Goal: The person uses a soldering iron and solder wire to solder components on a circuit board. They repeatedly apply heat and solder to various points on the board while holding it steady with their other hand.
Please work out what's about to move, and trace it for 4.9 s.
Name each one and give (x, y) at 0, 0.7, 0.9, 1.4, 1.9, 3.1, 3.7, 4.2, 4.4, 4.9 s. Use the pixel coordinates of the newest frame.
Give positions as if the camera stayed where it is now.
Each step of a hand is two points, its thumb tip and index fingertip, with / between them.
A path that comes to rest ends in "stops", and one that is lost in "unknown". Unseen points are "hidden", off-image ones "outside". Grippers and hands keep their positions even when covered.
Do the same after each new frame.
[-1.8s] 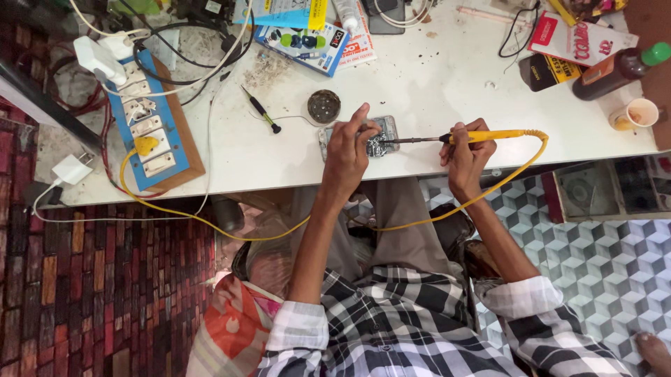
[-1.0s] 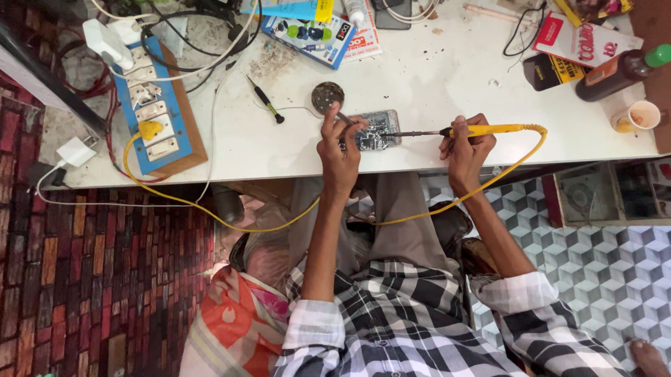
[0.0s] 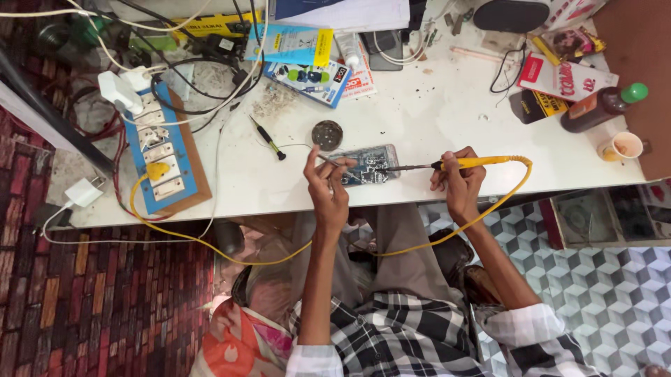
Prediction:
yellow soldering iron: (453, 163) (461, 165) (459, 176) (452, 178) (451, 181) (455, 169) (456, 167) (466, 164) (461, 165) (452, 158)
metal tweezers: (334, 163) (342, 164) (340, 167) (335, 174) (336, 168) (331, 166) (342, 163) (337, 154) (334, 150) (339, 147)
opened phone with exposed circuit board: (365, 167) (367, 164) (368, 172) (370, 173) (368, 174) (364, 180) (372, 176) (370, 171) (369, 168) (373, 165)
left hand: (337, 167)/(317, 145) (345, 169)/(330, 154) (345, 176)/(350, 171) (341, 179)/(318, 163) (341, 171)/(320, 151) (338, 170)/(316, 146) (346, 168)/(331, 141) (343, 164)/(330, 140) (342, 159)/(321, 131) (347, 155)/(328, 127)
right hand: (450, 154)/(448, 163) (452, 157)/(450, 169) (450, 165)/(447, 178) (444, 171)/(444, 181) (442, 174)/(440, 178) (454, 159)/(447, 162) (451, 162)/(447, 164) (455, 162)/(465, 150) (459, 160)/(457, 157) (449, 154)/(448, 150)

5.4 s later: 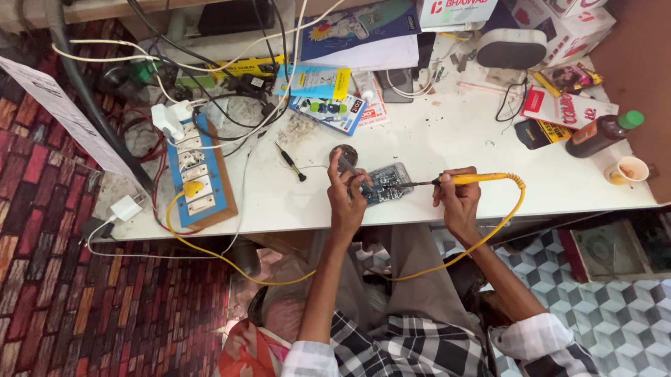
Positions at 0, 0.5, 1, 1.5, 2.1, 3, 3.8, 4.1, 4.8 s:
metal tweezers: (350, 169) (347, 170) (346, 167) (345, 170) (347, 169) (366, 172) (348, 173) (345, 172) (343, 169)
left hand: (359, 174)/(339, 149) (355, 176)/(334, 149) (355, 176)/(333, 148) (354, 176)/(331, 149) (355, 175)/(333, 149) (364, 174)/(358, 152) (353, 178)/(335, 157) (352, 176)/(331, 154) (350, 174)/(328, 153)
right hand: (445, 175)/(446, 174) (449, 171)/(451, 174) (446, 168)/(447, 172) (456, 163)/(455, 170) (448, 168)/(448, 171) (447, 174)/(449, 180) (450, 174)/(451, 179) stops

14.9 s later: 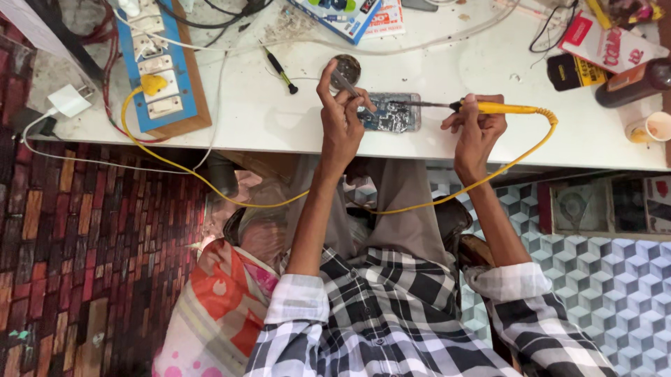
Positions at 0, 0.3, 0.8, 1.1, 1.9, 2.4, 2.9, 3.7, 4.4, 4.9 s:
metal tweezers: (347, 87) (348, 85) (346, 84) (344, 85) (344, 88) (339, 95) (354, 100) (343, 93) (352, 97) (342, 98)
left hand: (354, 95)/(333, 62) (354, 97)/(335, 61) (352, 96)/(332, 61) (350, 96)/(331, 62) (349, 97)/(328, 66) (348, 103)/(323, 75) (360, 108)/(338, 83) (351, 101)/(327, 69) (358, 105)/(339, 76) (352, 108)/(326, 78)

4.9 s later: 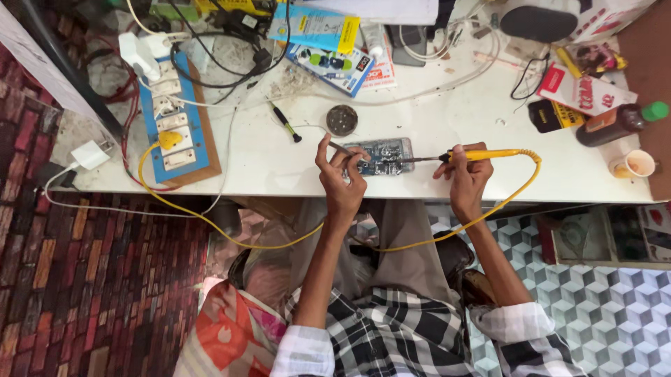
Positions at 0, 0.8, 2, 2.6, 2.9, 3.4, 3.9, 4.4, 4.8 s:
metal tweezers: (344, 150) (349, 144) (358, 157) (353, 150) (358, 158) (357, 150) (354, 149) stops
left hand: (353, 158)/(329, 134) (359, 148)/(334, 120) (361, 163)/(340, 138) (366, 161)/(340, 129) (364, 162)/(350, 135) (367, 160)/(345, 128) (364, 160)/(339, 123) stops

